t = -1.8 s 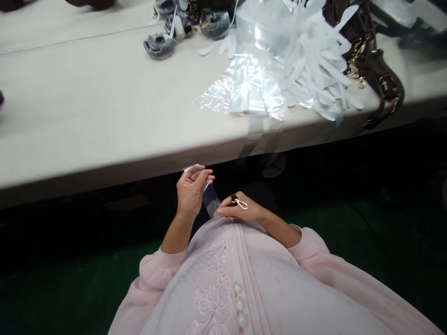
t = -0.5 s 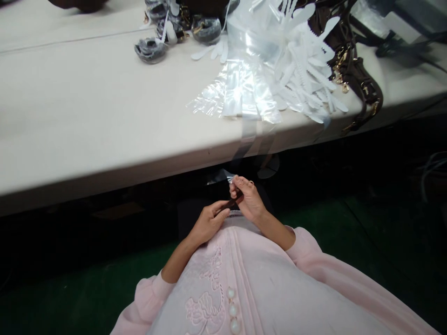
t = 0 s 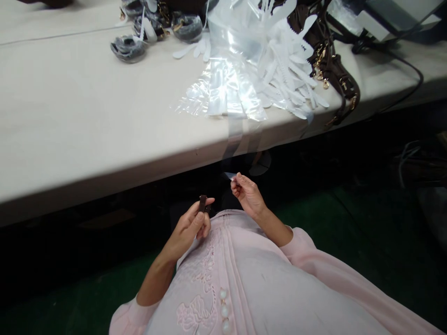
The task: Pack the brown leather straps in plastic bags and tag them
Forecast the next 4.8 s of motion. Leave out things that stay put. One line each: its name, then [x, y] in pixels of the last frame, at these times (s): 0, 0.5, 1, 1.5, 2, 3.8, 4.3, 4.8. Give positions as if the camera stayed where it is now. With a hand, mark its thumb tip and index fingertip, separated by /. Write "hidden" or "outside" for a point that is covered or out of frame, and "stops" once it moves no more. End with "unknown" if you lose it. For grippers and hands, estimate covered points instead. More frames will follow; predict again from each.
brown leather strap with gold clasp: [203, 204] [213, 199] [212, 199] [210, 193] [209, 193] hidden hidden hidden
narrow clear plastic bag: [230, 177] [226, 178] [221, 179] [220, 181] [215, 182] hidden hidden [202, 187]
left hand: [206, 212]/[213, 201] [213, 203]/[220, 199] [216, 199]/[217, 200] [214, 192]/[215, 197] [214, 196]/[211, 186] unknown
right hand: [239, 174]/[234, 180] [229, 180]/[225, 186] [225, 182]/[221, 188] [219, 187]/[216, 189] [215, 192]/[213, 192] unknown

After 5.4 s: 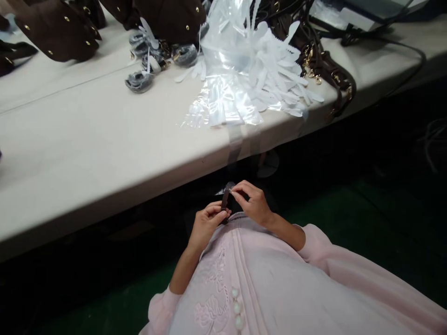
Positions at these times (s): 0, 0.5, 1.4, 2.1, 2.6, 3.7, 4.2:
brown leather strap with gold clasp: [225, 200] [225, 199] [225, 204] [226, 203] [228, 197] [244, 196] [233, 189]
narrow clear plastic bag: [228, 188] [228, 188] [227, 194] [229, 191] [229, 190] [234, 169] [241, 167]
left hand: [230, 211]/[230, 212] [226, 204]/[227, 202] [226, 201]/[221, 196] [228, 202]/[225, 202] [227, 199]/[229, 200] [243, 211]/[246, 207] [231, 200]/[233, 193]
right hand: [234, 192]/[232, 195] [234, 198]/[231, 199] [229, 204]/[227, 208] [230, 206]/[227, 209] [227, 199]/[228, 200] [245, 175]/[245, 173] [245, 171]/[242, 172]

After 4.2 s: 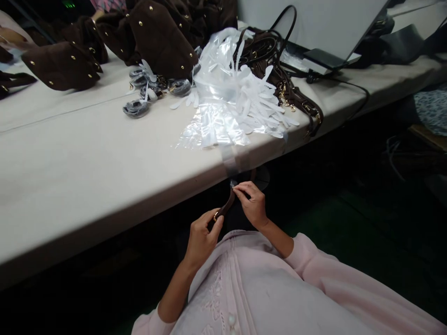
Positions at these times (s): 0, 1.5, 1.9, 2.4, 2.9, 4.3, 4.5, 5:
brown leather strap with gold clasp: [226, 207] [221, 212] [221, 213] [220, 210] [214, 216] [222, 215] [219, 219] [217, 219]
narrow clear plastic bag: [233, 185] [223, 201] [221, 202] [226, 198] [217, 200] [223, 202] [224, 201] [217, 201]
left hand: [224, 218]/[226, 212] [223, 216]/[227, 212] [217, 223]/[220, 210] [221, 215]/[225, 213] [218, 216]/[221, 220] [218, 219]/[219, 224] [220, 218]/[222, 220] [218, 217]/[220, 218]
right hand: [237, 189]/[234, 190] [226, 214]/[221, 215] [224, 209]/[223, 211] [225, 216]/[218, 216] [221, 213]/[218, 215] [219, 214]/[219, 215] [221, 214]/[221, 213] [223, 213]/[221, 215]

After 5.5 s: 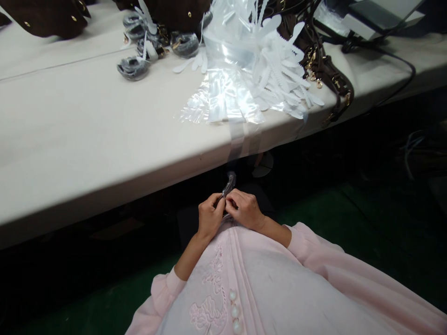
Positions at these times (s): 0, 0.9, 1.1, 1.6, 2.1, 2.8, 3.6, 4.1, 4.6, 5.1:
brown leather strap with gold clasp: [225, 195] [229, 201] [227, 201] [227, 204] [221, 194] [225, 197] [219, 193] [221, 206] [223, 206] [224, 203]
narrow clear plastic bag: [230, 181] [232, 189] [231, 187] [229, 191] [227, 180] [228, 182] [224, 180] [225, 181] [227, 182] [232, 191]
left hand: [224, 198]/[227, 198] [228, 206]/[227, 203] [227, 204]/[224, 200] [228, 203]/[226, 202] [223, 197]/[221, 197] [226, 204]/[229, 204] [220, 198]/[218, 198] [218, 200]/[219, 186] [220, 200]/[223, 192] [224, 206]/[225, 198]
right hand: [230, 199]/[229, 204] [237, 194]/[237, 196] [234, 198]/[233, 201] [233, 200]/[232, 202] [233, 204]/[231, 204] [231, 194]/[228, 196] [233, 199]/[232, 196] [228, 195]/[224, 193] [231, 195]/[229, 197] [231, 206]/[232, 210]

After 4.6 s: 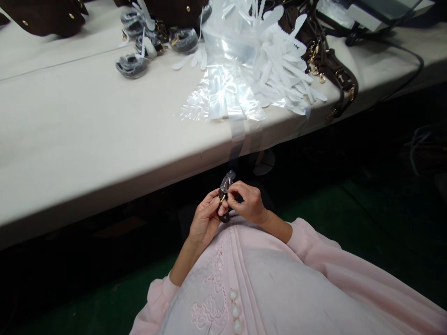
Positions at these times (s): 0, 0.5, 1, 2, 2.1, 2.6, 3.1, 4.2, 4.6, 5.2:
brown leather strap with gold clasp: [223, 205] [224, 202] [227, 200] [228, 197] [228, 197] [229, 199] [230, 202] [231, 203] [227, 204] [224, 203]
narrow clear plastic bag: [228, 181] [233, 189] [230, 183] [231, 187] [231, 187] [230, 191] [230, 193] [232, 193] [229, 197] [227, 193]
left hand: [221, 199]/[223, 190] [225, 204]/[226, 197] [225, 205]/[229, 193] [231, 204]/[236, 203] [231, 206]/[237, 205] [232, 209]/[238, 206] [233, 210]/[240, 208] [231, 210]/[237, 208] [229, 204]/[228, 197] [226, 204]/[223, 197]
right hand: [231, 193]/[229, 196] [232, 204]/[232, 208] [231, 201]/[230, 203] [231, 195]/[232, 197] [232, 198]/[232, 198] [231, 198]/[233, 199] [233, 202]/[235, 203] [233, 203]/[233, 204] [231, 203]/[231, 204] [229, 202]/[229, 202]

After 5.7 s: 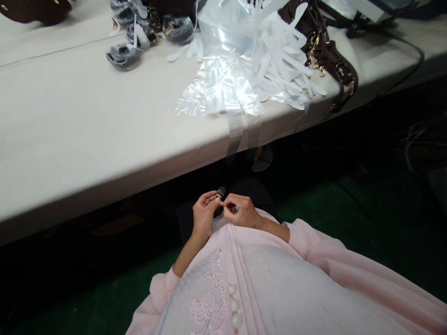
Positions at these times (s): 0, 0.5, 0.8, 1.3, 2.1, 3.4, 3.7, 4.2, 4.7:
brown leather strap with gold clasp: [219, 197] [223, 198] [223, 202] [225, 194] [224, 196] [217, 189] [212, 171] [215, 163] [162, 97]
narrow clear plastic bag: [221, 192] [224, 191] [223, 193] [227, 183] [226, 190] [218, 182] [242, 161] [228, 158] [206, 130]
left hand: [222, 199]/[216, 194] [225, 200]/[220, 196] [225, 202]/[223, 205] [224, 193]/[223, 194] [222, 196]/[226, 195] [217, 184]/[216, 191] [194, 182]/[192, 190] [209, 172]/[208, 179] [150, 114]/[161, 141]
right hand: [228, 205]/[227, 208] [229, 198]/[229, 201] [228, 200]/[229, 203] [226, 197]/[228, 200] [225, 198]/[227, 196] [221, 183]/[221, 186] [246, 152]/[249, 154] [235, 146]/[236, 148] [201, 29]/[210, 47]

